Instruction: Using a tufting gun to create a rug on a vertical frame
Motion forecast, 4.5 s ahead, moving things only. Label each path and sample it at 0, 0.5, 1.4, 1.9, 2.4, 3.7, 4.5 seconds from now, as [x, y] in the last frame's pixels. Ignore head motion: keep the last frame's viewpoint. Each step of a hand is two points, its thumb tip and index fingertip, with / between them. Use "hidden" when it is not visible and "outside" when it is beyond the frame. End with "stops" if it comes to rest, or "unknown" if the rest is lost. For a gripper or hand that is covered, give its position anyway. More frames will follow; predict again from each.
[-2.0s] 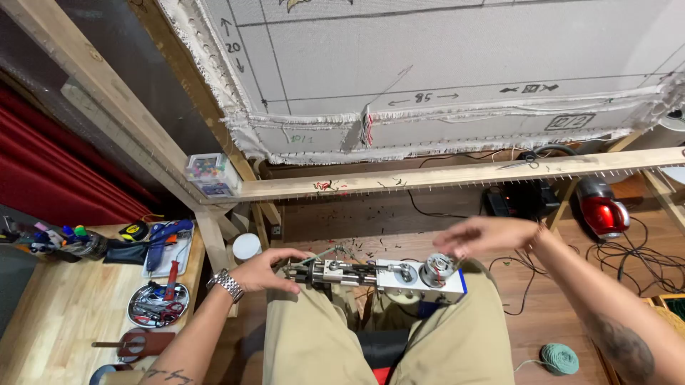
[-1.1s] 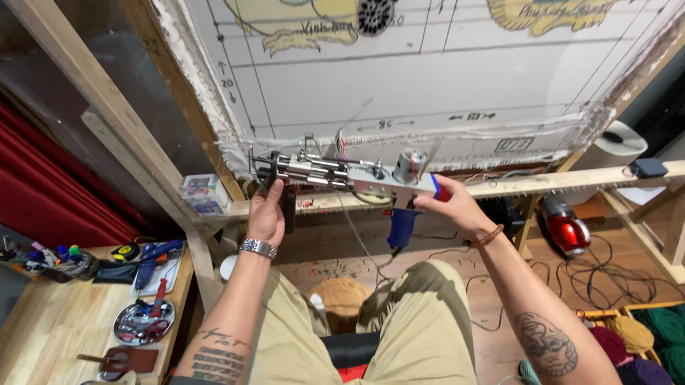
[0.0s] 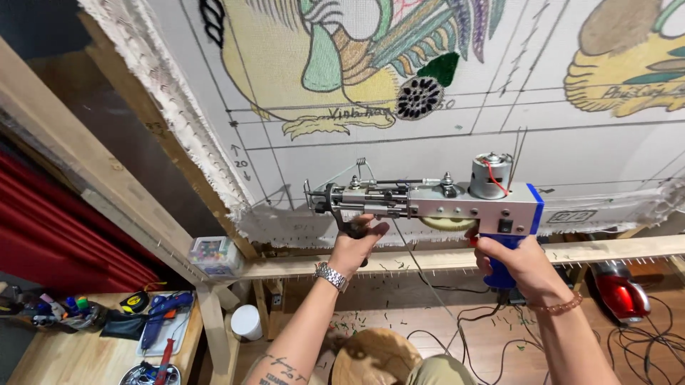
silver and blue tufting gun: [433, 203] [452, 154] [502, 152] [508, 158] [505, 149] [486, 175] [451, 197]
left hand: [383, 230]/[375, 218] [398, 176]/[389, 190] [437, 167]/[429, 175] [420, 200]/[417, 198] [429, 170]/[434, 172] [405, 196]/[406, 199] [382, 184]/[390, 184]
right hand: [476, 241]/[486, 253] [499, 186]/[503, 204] [541, 191]/[554, 213] [560, 201]/[557, 197] [560, 205]/[554, 199] [523, 239]/[537, 256] [454, 249]/[454, 269]

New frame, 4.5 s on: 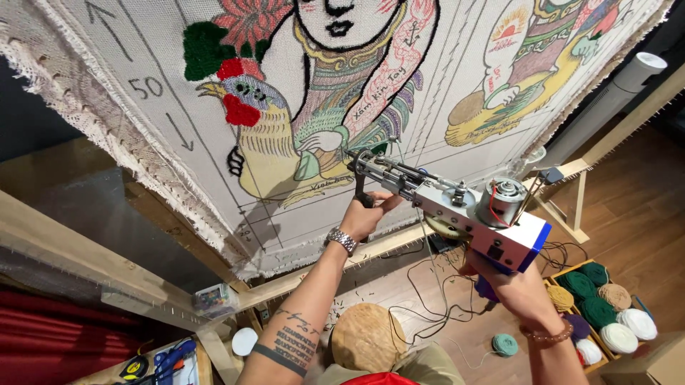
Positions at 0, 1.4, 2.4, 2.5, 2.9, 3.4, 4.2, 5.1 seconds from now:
silver and blue tufting gun: [449, 212] [451, 188] [427, 201] [428, 201] [425, 198] [426, 196] [401, 181] [381, 167]
left hand: [387, 204]/[394, 203] [407, 188]/[388, 193] [385, 192]/[366, 198] [384, 194]/[367, 198] [383, 190]/[365, 197] [384, 190]/[368, 196] [363, 171]/[345, 177] [351, 158]/[345, 163]
right hand: [469, 253]/[467, 263] [479, 237]/[473, 223] [446, 260]/[446, 247] [445, 260]/[447, 248] [444, 258]/[445, 246] [444, 256]/[443, 251] [409, 238]/[409, 235] [387, 220]/[392, 202]

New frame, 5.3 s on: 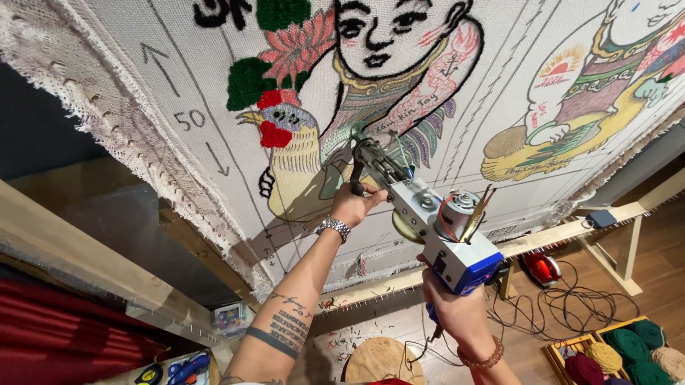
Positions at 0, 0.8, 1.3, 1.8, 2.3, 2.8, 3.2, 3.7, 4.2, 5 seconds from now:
silver and blue tufting gun: [420, 210] [490, 255] [504, 260] [504, 255] [497, 259] [498, 255] [427, 243] [432, 248] [429, 246] [467, 228]
mint green yarn strand: [452, 311] [452, 311] [452, 311] [452, 311] [452, 311] [500, 334] [535, 355] hidden hidden [427, 341]
left hand: [387, 193]/[378, 199] [442, 242]/[443, 243] [453, 254]/[455, 256] [457, 250]/[451, 253] [439, 244]/[433, 257] [429, 230]/[424, 235] [383, 226]/[388, 226] [390, 233]/[379, 241] [388, 237]/[388, 242] [396, 219]/[396, 218]
right hand: [424, 274]/[432, 251] [508, 326]/[506, 312] [530, 328]/[521, 314] [535, 321]/[538, 328] [568, 343]/[532, 307] [486, 340]/[490, 350] [567, 374]/[559, 383] unknown

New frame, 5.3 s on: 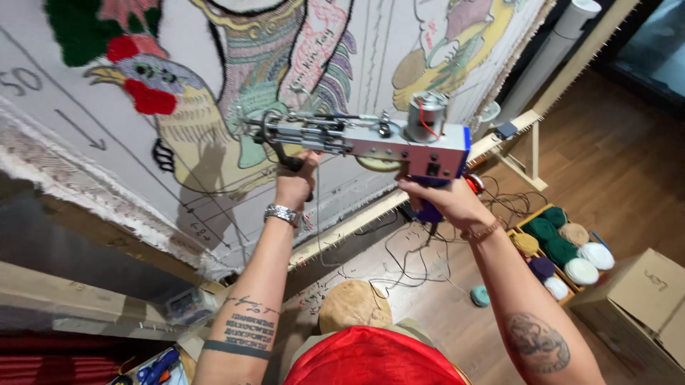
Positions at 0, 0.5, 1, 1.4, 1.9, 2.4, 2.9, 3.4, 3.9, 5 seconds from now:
silver and blue tufting gun: [375, 142] [392, 150] [407, 160] [406, 159] [417, 154] [418, 152] [412, 154] [405, 155] [408, 155] [385, 163]
mint green yarn strand: [319, 235] [319, 235] [319, 235] [311, 200] [318, 193] [323, 194] [317, 194] [312, 198] [312, 196] [288, 204]
left hand: [317, 152]/[317, 152] [338, 161]/[333, 164] [309, 153]/[298, 139] [265, 111]/[258, 106] [261, 117]/[261, 112] [266, 113]/[263, 111] [263, 119]/[264, 117] [265, 117]/[260, 111] [261, 114]/[264, 113] [339, 160]/[335, 161]
right hand: [399, 185]/[413, 206] [409, 193]/[420, 214] [417, 205]/[423, 220] [421, 204]/[425, 208] [428, 198]/[435, 205] [425, 197]/[435, 198] [424, 199]/[434, 202] [418, 200]/[427, 203] [420, 201]/[428, 205] [388, 208]/[396, 220]

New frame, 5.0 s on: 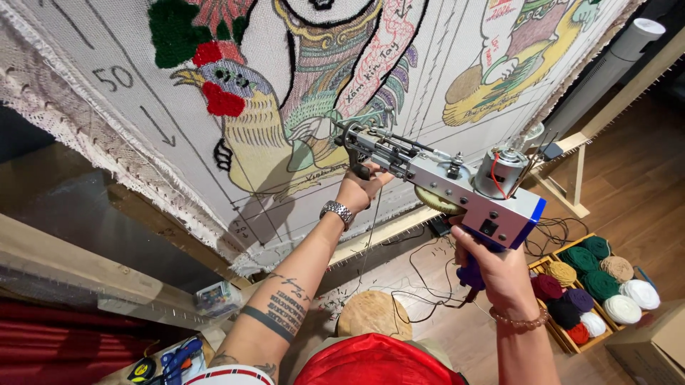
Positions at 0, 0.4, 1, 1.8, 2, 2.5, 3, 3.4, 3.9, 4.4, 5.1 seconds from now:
silver and blue tufting gun: [444, 182] [435, 175] [431, 173] [441, 176] [440, 177] [435, 171] [408, 168] [389, 167] [385, 160] [386, 154] [409, 159]
left hand: [390, 173]/[385, 173] [387, 170]/[381, 171] [387, 169]/[382, 171] [387, 170]/[384, 168] [388, 169]/[384, 168] [383, 167]/[380, 167] [370, 159]/[366, 164] [354, 156]/[353, 165] [346, 157]/[346, 163] [345, 150]/[345, 157] [358, 164]/[351, 158]
right hand: [453, 231]/[460, 245] [444, 223]/[453, 234] [442, 220]/[448, 226] [450, 224]/[456, 234] [448, 220]/[454, 231] [443, 216]/[450, 222] [412, 209]/[419, 223] [386, 208]/[390, 215] [385, 196]/[393, 224] [393, 203]/[391, 194] [415, 204]/[418, 206]

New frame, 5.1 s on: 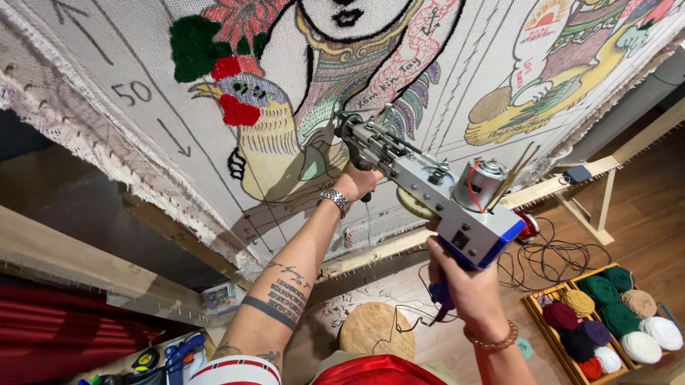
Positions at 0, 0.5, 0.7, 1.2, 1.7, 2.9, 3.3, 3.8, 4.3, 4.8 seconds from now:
silver and blue tufting gun: [428, 187] [478, 211] [480, 214] [459, 208] [441, 195] [414, 167] [420, 168] [457, 184] [487, 201] [469, 205]
left hand: [374, 183]/[368, 177] [408, 182]/[398, 181] [408, 187]/[403, 188] [409, 198]/[387, 200] [402, 185]/[380, 185] [370, 162]/[368, 171] [373, 157]/[367, 163] [407, 178]/[385, 179] [406, 189]/[400, 181] [417, 197]/[388, 195]
right hand: [431, 244]/[434, 246] [493, 280]/[503, 282] [495, 285]/[507, 287] [472, 274]/[471, 264] [453, 256]/[451, 250] [416, 219]/[422, 230] [422, 218]/[430, 234] [476, 248]/[482, 252] [513, 274]/[500, 257] [488, 271]/[486, 264]

